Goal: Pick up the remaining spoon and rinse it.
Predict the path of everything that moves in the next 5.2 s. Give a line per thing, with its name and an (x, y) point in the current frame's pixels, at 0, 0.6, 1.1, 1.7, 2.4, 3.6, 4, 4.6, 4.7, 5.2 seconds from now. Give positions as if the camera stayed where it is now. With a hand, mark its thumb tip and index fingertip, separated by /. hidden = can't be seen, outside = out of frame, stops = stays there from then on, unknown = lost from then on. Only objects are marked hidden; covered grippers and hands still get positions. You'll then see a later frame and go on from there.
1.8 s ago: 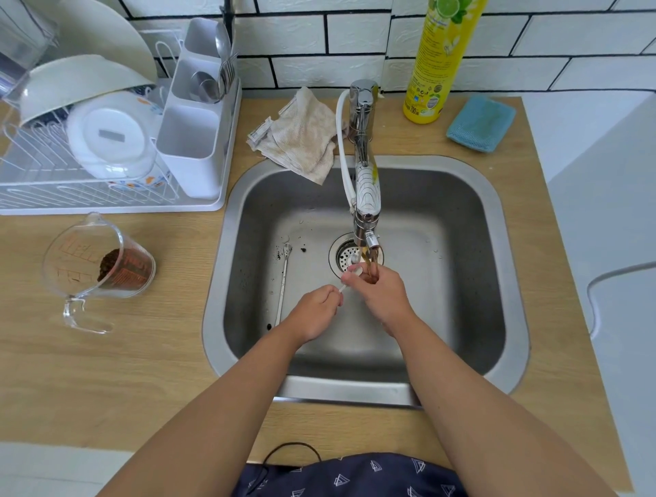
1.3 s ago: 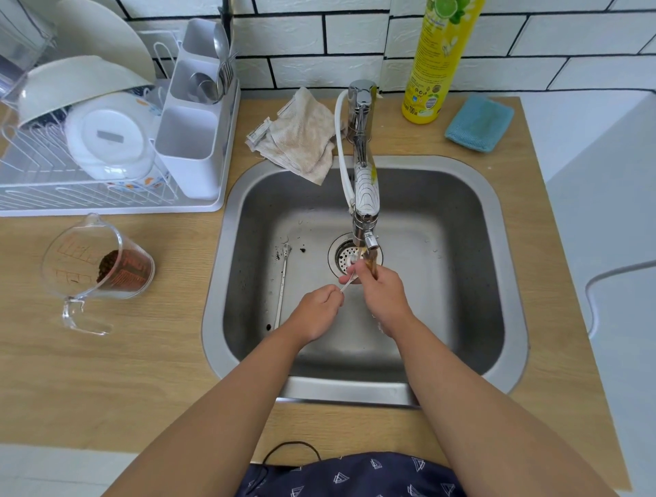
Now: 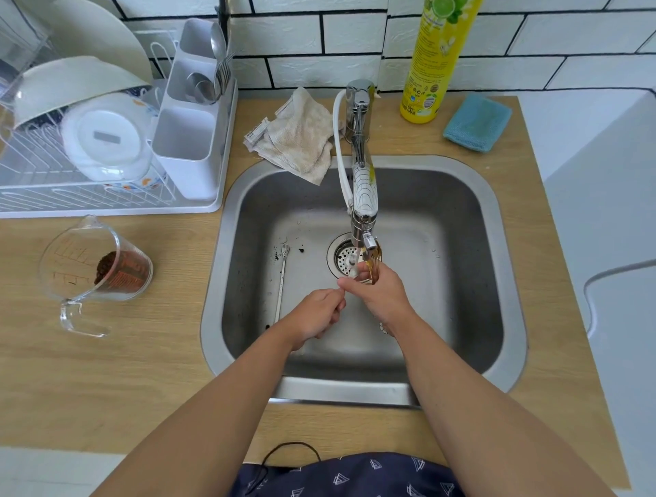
bunch of gold flower-handled spoons: (375, 279) (378, 278) (370, 280) (433, 266) (421, 265) (403, 271) (379, 280) (375, 282) stops
long thin silver spoon: (336, 297) (332, 302) (329, 304) (368, 270) (371, 269) (350, 286) (332, 293) stops
left hand: (341, 287)/(339, 309) (341, 289)/(331, 302) (337, 288)/(344, 305) (333, 281)/(328, 299) (380, 260)/(373, 276) (341, 294)/(350, 294) (332, 295)/(334, 310) (329, 289)/(327, 309) (329, 284)/(326, 308) (334, 290)/(330, 303)
right hand: (340, 279)/(355, 271) (354, 265)/(344, 261) (343, 275)/(340, 272) (425, 243)/(415, 245) (408, 245)/(397, 249) (385, 247)/(377, 257) (348, 276)/(353, 264) (358, 262)/(347, 265) (352, 266)/(346, 264) (351, 261)/(340, 266)

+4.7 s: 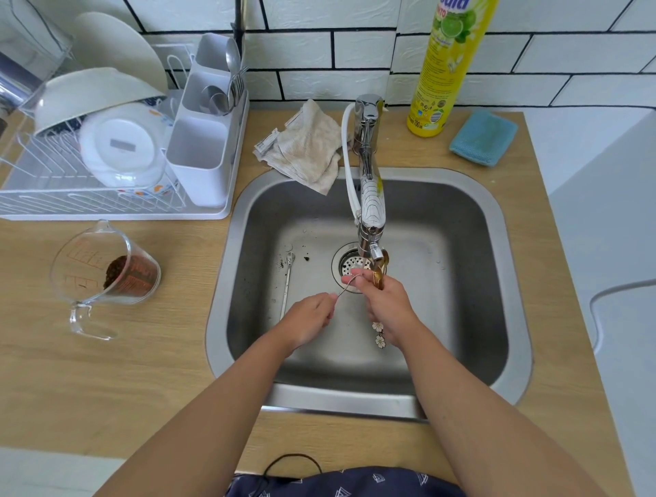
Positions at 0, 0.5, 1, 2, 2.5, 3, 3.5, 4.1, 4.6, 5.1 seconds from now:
bunch of gold flower-handled spoons: (379, 292) (378, 293) (391, 284) (397, 276) (406, 282) (404, 283) (405, 285) (402, 284) (392, 286) (380, 285)
long thin silver spoon: (334, 301) (335, 302) (349, 295) (408, 273) (411, 283) (408, 284) (407, 284) (406, 283) (394, 286) (378, 289)
long thin silver spoon: (286, 292) (286, 292) (286, 292) (286, 292) (283, 292) (334, 306) (337, 305) (334, 307) (337, 310) (332, 319)
left hand: (334, 293)/(330, 317) (339, 299)/(334, 312) (328, 305)/(342, 305) (372, 299)/(383, 305) (283, 294)/(284, 281) (332, 312)/(333, 307) (339, 310)/(342, 305) (333, 303)/(344, 307) (336, 307)/(348, 311) (334, 309)/(344, 314)
right hand: (357, 276)/(351, 274) (356, 271)/(345, 276) (370, 264)/(374, 269) (398, 253)/(388, 273) (391, 257)/(387, 259) (391, 260)/(384, 259) (387, 261)/(381, 260) (385, 262)/(379, 262) (358, 278)/(366, 269) (355, 281)/(351, 275)

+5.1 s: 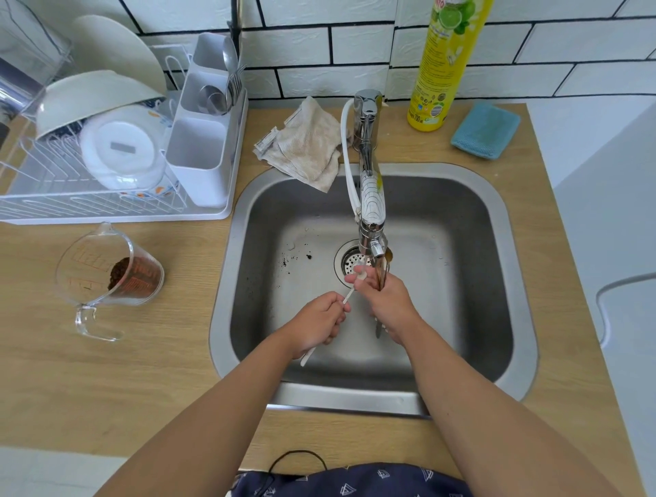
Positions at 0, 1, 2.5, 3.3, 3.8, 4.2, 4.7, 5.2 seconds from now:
bunch of gold flower-handled spoons: (382, 282) (380, 286) (429, 273) (391, 283) (387, 284) (391, 280) (395, 275) (399, 281)
long thin silver spoon: (381, 286) (376, 288) (433, 273) (392, 285) (387, 283) (393, 281) (404, 271) hidden
long thin silver spoon: (334, 317) (331, 310) (377, 270) (331, 296) (333, 301) (335, 298) (372, 293) hidden
left hand: (337, 307)/(347, 312) (337, 304)/(337, 309) (385, 261)/(378, 277) (340, 295)/(331, 296) (339, 294)/(330, 322) (337, 299)/(334, 302) (344, 317)/(350, 317) (379, 311)/(377, 301)
right hand: (358, 278)/(353, 272) (349, 281)/(348, 272) (406, 254)/(403, 253) (363, 270)/(370, 269) (362, 265)/(355, 266) (373, 260)/(361, 268) (400, 250)/(393, 274) (390, 258)/(399, 276)

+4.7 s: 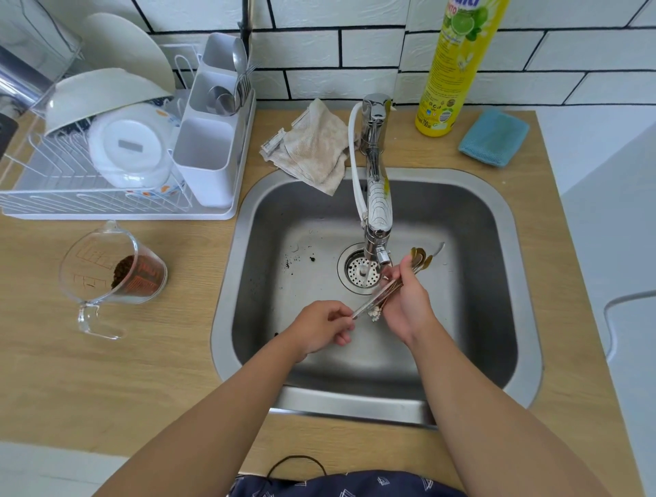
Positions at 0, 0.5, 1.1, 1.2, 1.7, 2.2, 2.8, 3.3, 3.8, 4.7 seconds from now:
bunch of gold flower-handled spoons: (399, 281) (403, 287) (357, 302) (346, 308) stops
left hand: (347, 322)/(352, 321) (382, 316)/(380, 306) (361, 309)/(364, 313) (350, 317)/(345, 323) (345, 306)/(345, 319) (345, 313)/(348, 320) (346, 304)/(348, 315) (344, 303)/(349, 314) (348, 305)/(353, 314) (346, 301)/(357, 312)
right hand: (405, 256)/(397, 279) (394, 263)/(403, 282) (359, 274)/(357, 275) (365, 275)/(366, 266) (363, 279)/(363, 269) (369, 271)/(365, 272) (365, 269)/(359, 270) (360, 280)/(360, 264) (354, 278)/(357, 263) (357, 282)/(356, 275)

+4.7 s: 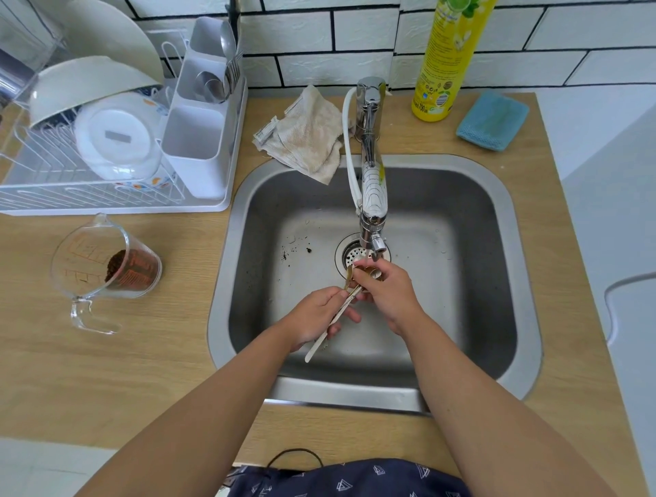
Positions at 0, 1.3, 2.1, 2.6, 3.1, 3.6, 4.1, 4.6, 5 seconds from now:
left hand: (344, 291)/(355, 303) (352, 292)/(358, 301) (348, 291)/(339, 301) (344, 294)/(333, 300) (347, 290)/(337, 300) (348, 293)/(344, 300) (345, 292)/(347, 298) (349, 298)/(355, 304) (349, 301)/(346, 311)
right hand: (355, 272)/(353, 265) (368, 255)/(357, 257) (363, 258)/(357, 253) (372, 255)/(359, 249) (361, 266)/(362, 251) (366, 267)/(362, 257) (359, 266)/(361, 261) (368, 257)/(364, 259) (366, 257)/(362, 261)

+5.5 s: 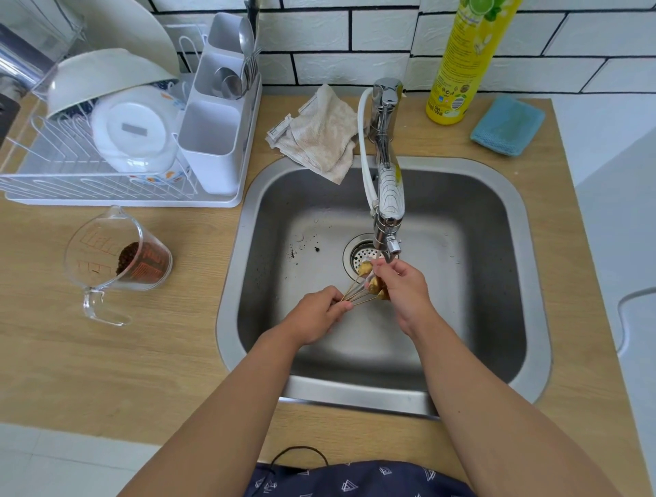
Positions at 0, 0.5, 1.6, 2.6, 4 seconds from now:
bunch of gold flower-handled spoons: (348, 298) (346, 296) (425, 260) (380, 272) (348, 289)
left hand: (350, 302)/(342, 307) (351, 301)/(342, 304) (359, 252)/(372, 271) (377, 279)/(385, 293) (344, 292)/(352, 305)
right hand: (374, 266)/(368, 264) (373, 261)/(363, 260) (442, 245)/(432, 247) (383, 259)/(372, 263) (358, 273)/(358, 278)

